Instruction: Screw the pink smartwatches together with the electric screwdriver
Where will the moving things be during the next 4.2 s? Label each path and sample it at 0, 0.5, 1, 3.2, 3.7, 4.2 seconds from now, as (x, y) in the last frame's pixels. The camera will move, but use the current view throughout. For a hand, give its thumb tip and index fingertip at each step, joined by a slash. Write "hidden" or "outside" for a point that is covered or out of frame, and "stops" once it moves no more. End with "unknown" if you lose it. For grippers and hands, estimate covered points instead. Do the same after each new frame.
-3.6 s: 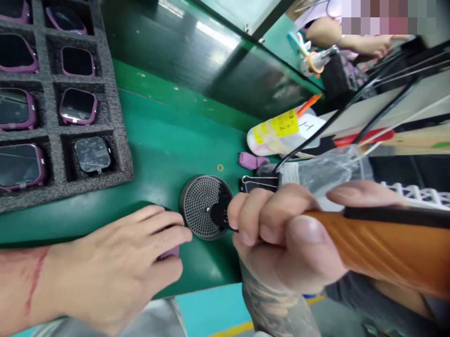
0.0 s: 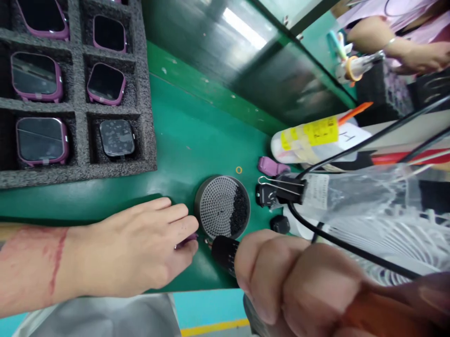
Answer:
left hand: (186, 247)/(180, 247) (184, 246)/(170, 254) (186, 249)/(181, 245) unknown

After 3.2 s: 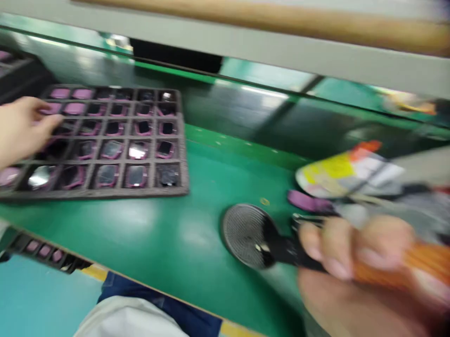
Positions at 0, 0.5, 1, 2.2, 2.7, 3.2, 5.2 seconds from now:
orange electric screwdriver: hidden outside outside hidden hidden (370, 264) hidden
pink smartwatch: hidden hidden (197, 268) (218, 266) (219, 268) (219, 280) (217, 283)

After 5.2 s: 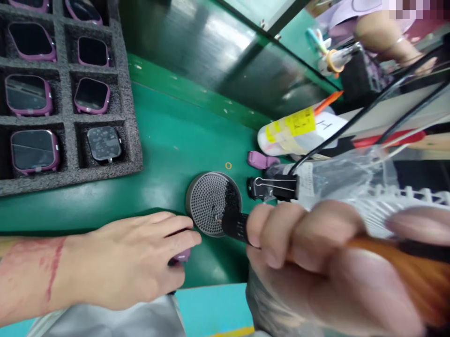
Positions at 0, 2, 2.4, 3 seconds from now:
orange electric screwdriver: hidden hidden (327, 280) (364, 243)
pink smartwatch: (180, 255) (184, 238) (186, 239) (179, 244)
left hand: (177, 268)/(167, 269) (188, 246)/(176, 253) (182, 248)/(177, 253) (178, 248)/(186, 247)

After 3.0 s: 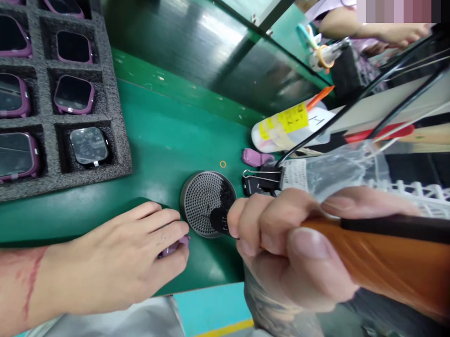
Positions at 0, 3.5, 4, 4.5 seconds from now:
orange electric screwdriver: (359, 245) outside hidden hidden
gray foam tray of watches: (56, 98) (56, 98) (64, 100) (71, 102)

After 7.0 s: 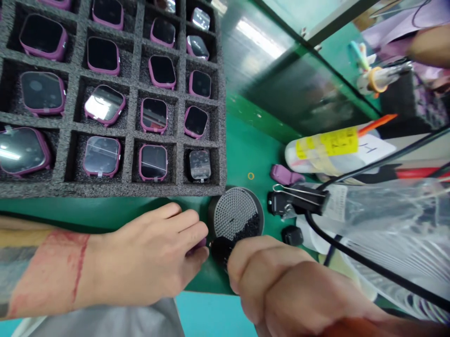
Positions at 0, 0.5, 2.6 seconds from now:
orange electric screwdriver: hidden (449, 313) (416, 309)
pink smartwatch: (199, 243) (194, 253) (195, 257)
left hand: (198, 252)/(189, 252) (182, 260)/(194, 260) (187, 265)/(183, 270)

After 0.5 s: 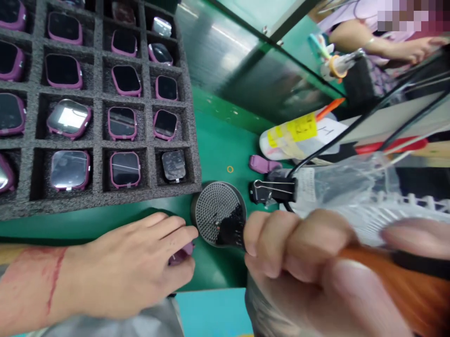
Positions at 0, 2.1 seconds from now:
orange electric screwdriver: (366, 267) (343, 269)
left hand: (171, 261)/(182, 259) (176, 265)/(172, 271)
right hand: (348, 264)/(424, 252) (339, 271)/(400, 255)

